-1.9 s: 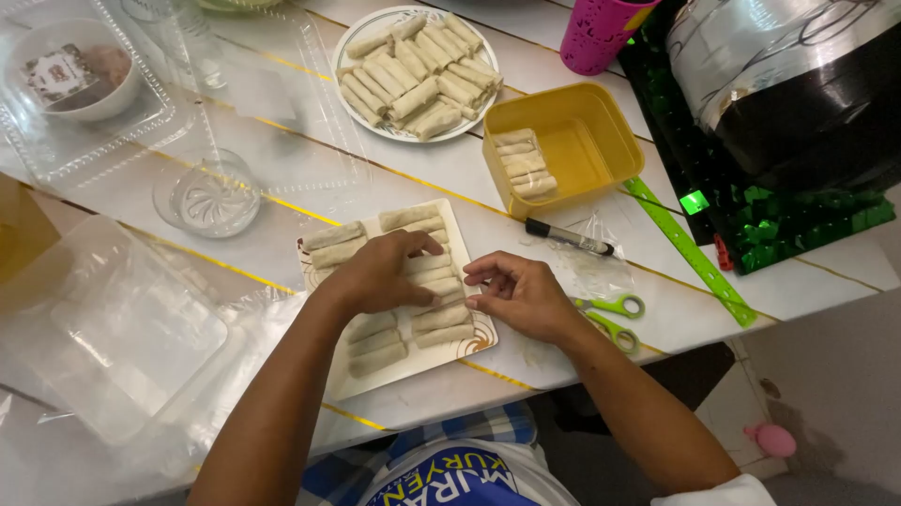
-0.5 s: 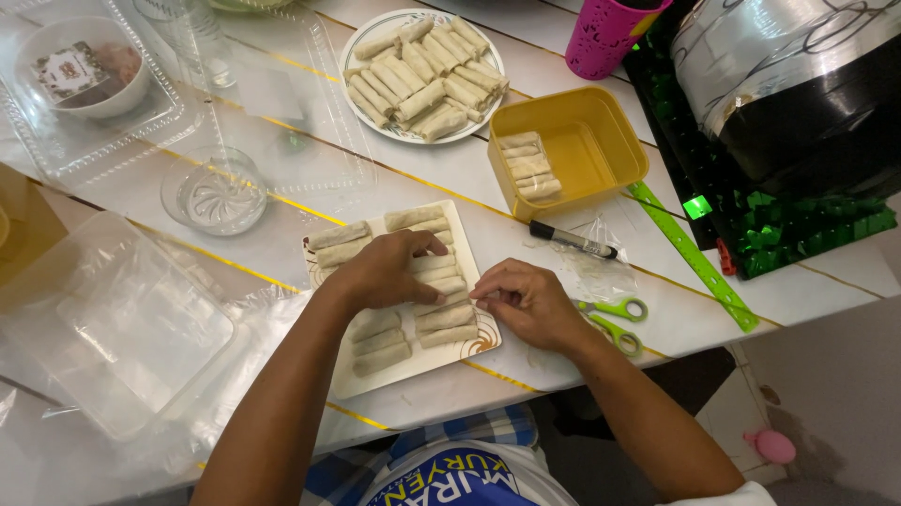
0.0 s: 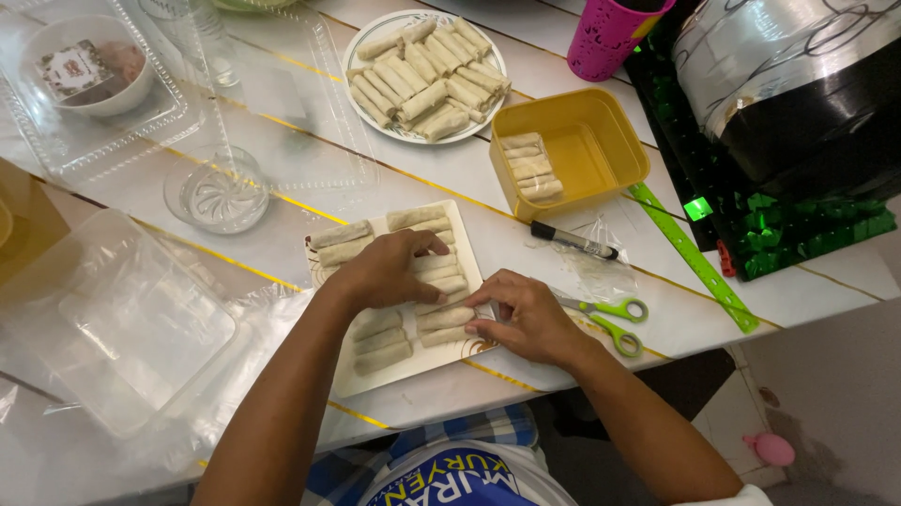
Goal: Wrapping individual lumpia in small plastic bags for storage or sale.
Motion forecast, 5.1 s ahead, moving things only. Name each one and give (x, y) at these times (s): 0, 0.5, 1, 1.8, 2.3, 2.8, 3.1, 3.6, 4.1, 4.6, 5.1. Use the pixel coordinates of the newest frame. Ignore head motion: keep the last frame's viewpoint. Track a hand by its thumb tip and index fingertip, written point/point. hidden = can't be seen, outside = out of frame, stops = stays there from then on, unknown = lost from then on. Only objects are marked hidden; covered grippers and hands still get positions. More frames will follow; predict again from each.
lumpia roll: (443, 336) (443, 336) (443, 336) (443, 336) (443, 336) (443, 336) (443, 336) (448, 340) (446, 341) (436, 291) (424, 273)
left hand: (439, 302)/(441, 256) (441, 303)/(441, 257) (449, 279)/(442, 257) (444, 235)/(446, 257) (446, 243)/(449, 254) (446, 247)/(448, 259) (446, 279)/(444, 257) (444, 280)/(442, 256) (443, 254)/(449, 258) (440, 238)/(447, 254) (435, 224)/(442, 250)
right hand: (471, 326)/(469, 306) (466, 334)/(463, 308) (464, 329)/(460, 315) (451, 302)/(450, 263) (478, 316)/(481, 262) (466, 311)/(461, 274) (478, 315)/(478, 275) (468, 340)/(467, 333) (462, 344)/(463, 337) (459, 293)/(458, 283) (446, 271)/(445, 264)

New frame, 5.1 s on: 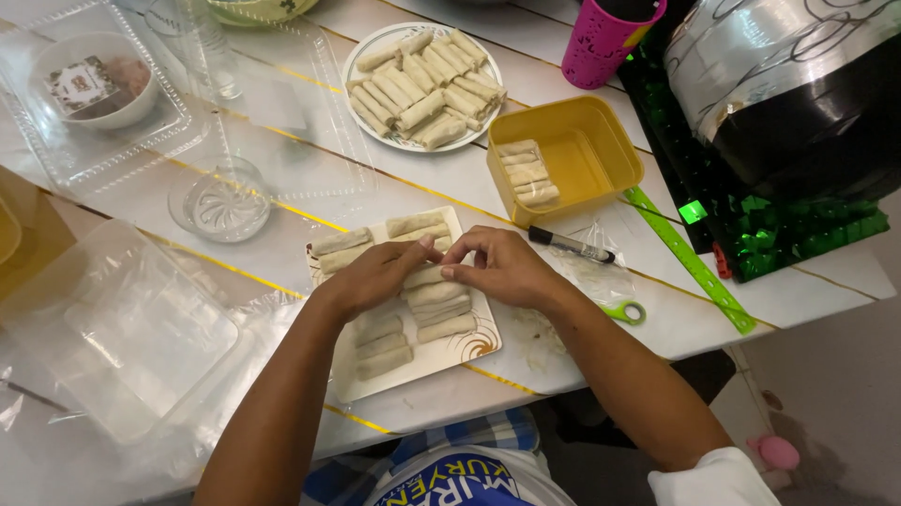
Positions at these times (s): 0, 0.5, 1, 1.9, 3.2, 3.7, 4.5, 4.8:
lumpia roll: (427, 277) (433, 272) (429, 274) (433, 272) (445, 301) (457, 333) (461, 358) (458, 359)
left hand: (437, 229)/(444, 255) (438, 226)/(445, 258) (439, 229)/(443, 255) (436, 241)/(446, 254) (434, 324)/(449, 268) (447, 347)/(457, 295) (453, 377)/(450, 302) (443, 385)/(434, 310)
right hand: (448, 275)/(447, 268) (450, 244)/(449, 262) (451, 270)/(447, 264) (456, 256)/(444, 251) (463, 318)/(461, 285) (472, 346)/(469, 320) (476, 364)/(482, 343) (474, 367)/(482, 340)

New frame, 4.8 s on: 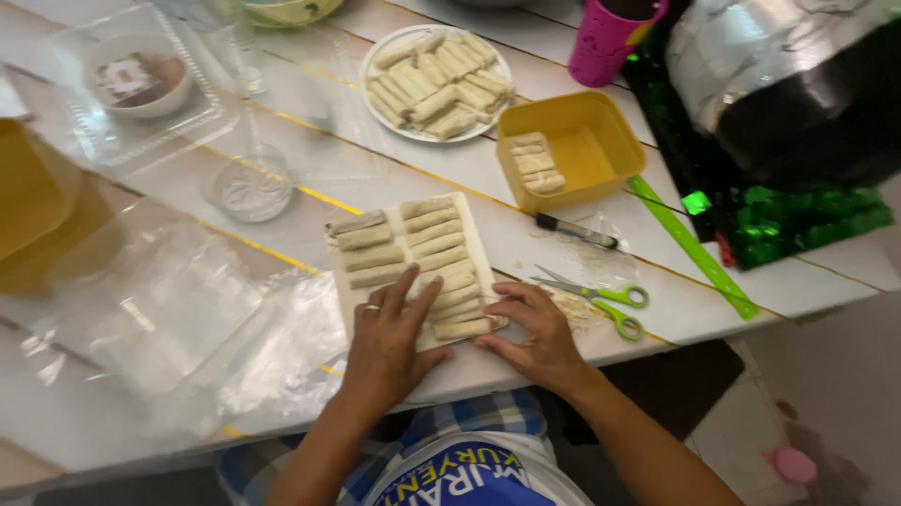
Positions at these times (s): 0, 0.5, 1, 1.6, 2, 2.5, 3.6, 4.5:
small clear plastic bag: hidden hidden hidden hidden hidden (157, 379) (183, 354) outside
left hand: (447, 357)/(440, 282) (320, 410)/(306, 398) (132, 440)/(81, 439) (129, 440)/(109, 442) (76, 390)/(25, 400) (34, 379)/(28, 384) (49, 328)/(44, 331) outside
right hand: (477, 336)/(485, 310) (465, 364)/(473, 324) (274, 441)/(249, 417) (288, 428)/(263, 408) (244, 441)/(218, 417) (225, 424)/(203, 400) (237, 338)/(239, 333) (251, 360)/(240, 337)

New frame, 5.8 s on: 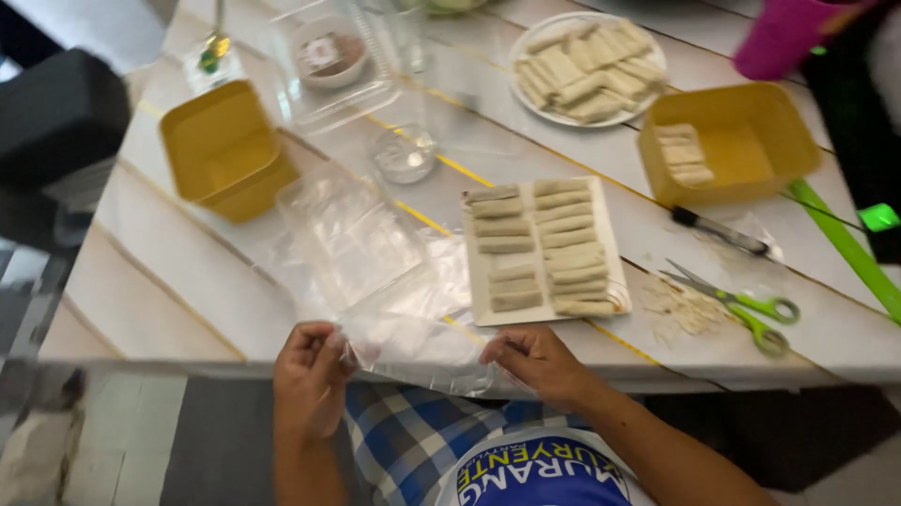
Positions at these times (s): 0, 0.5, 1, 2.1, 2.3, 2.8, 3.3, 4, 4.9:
small clear plastic bag: (418, 354) (434, 379) (453, 397) (513, 400) (525, 405) (548, 409) (551, 408) (548, 416) (528, 416)
left hand: (337, 336)/(333, 336) (352, 384)/(345, 375) (385, 402)/(366, 382) (500, 414)/(502, 417) (507, 413)/(507, 416) (529, 416)/(529, 415) (550, 436)/(551, 427) (540, 429)/(536, 407) (514, 413)/(501, 415)
right hand: (487, 347)/(485, 364) (504, 366)/(496, 370) (516, 371)/(537, 386) (528, 382)/(529, 383) (535, 389)/(545, 360) (568, 424)/(592, 426) (558, 432)/(550, 386) (579, 437)/(577, 437) (559, 431)/(551, 408)

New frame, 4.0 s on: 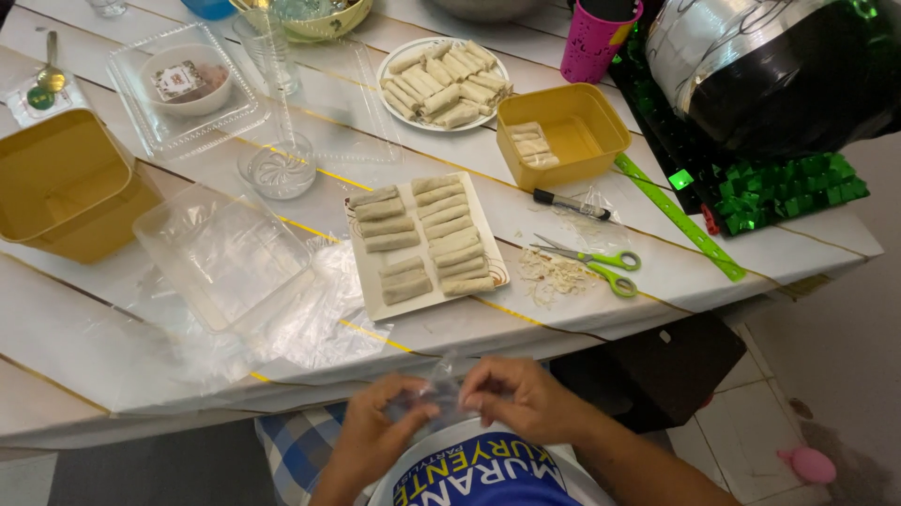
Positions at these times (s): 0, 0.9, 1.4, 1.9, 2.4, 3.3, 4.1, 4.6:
small clear plastic bag: (441, 395) (426, 401) (421, 410) (404, 421) (400, 437) (402, 421) (410, 409) (397, 411)
left hand: (439, 411)/(433, 392) (414, 403)/(403, 409) (410, 421)/(405, 404) (385, 421)/(383, 413) (399, 447)/(398, 422) (436, 411)/(444, 384) (421, 393)/(421, 398) (411, 386)/(414, 392)
right hand: (467, 404)/(467, 404) (453, 406)/(444, 387) (453, 413)/(447, 400) (456, 388)/(435, 358) (456, 428)/(422, 384) (455, 396)/(430, 357) (471, 368)/(454, 347) (469, 301)/(463, 284)

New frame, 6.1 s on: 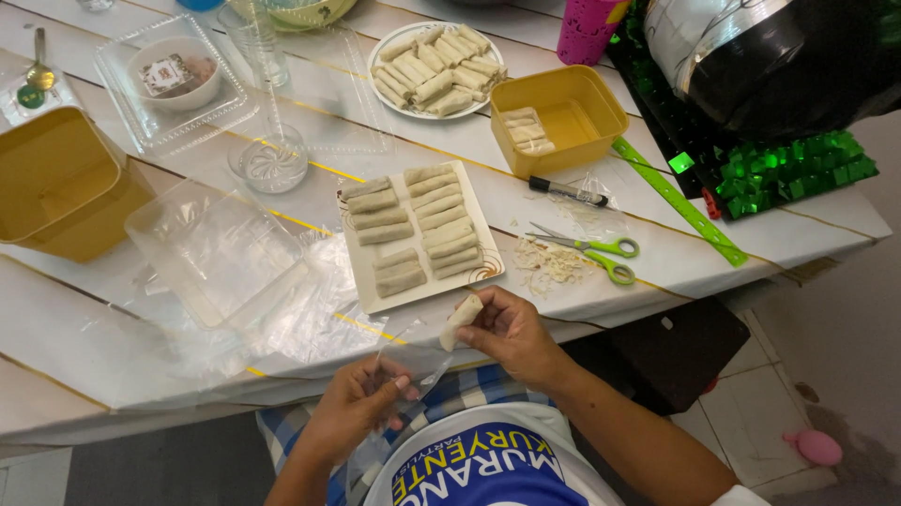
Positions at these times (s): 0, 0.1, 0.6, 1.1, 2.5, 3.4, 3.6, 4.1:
lumpia roll: (460, 320) (458, 325) (459, 328) (455, 335) (458, 324) (448, 351) (444, 365) (446, 377)
left hand: (406, 376)/(408, 380) (410, 379)/(411, 382) (411, 383)/(412, 386) (416, 383)/(415, 386) (407, 380)/(406, 388) (418, 384)/(419, 388) (422, 388)/(420, 391) (414, 382)/(434, 395)
right hand: (458, 333)/(461, 316) (455, 338)/(458, 321) (457, 342)/(460, 322) (452, 347)/(458, 330) (454, 337)/(460, 319) (448, 365)/(451, 345) (444, 381)/(447, 360) (445, 392)/(434, 373)

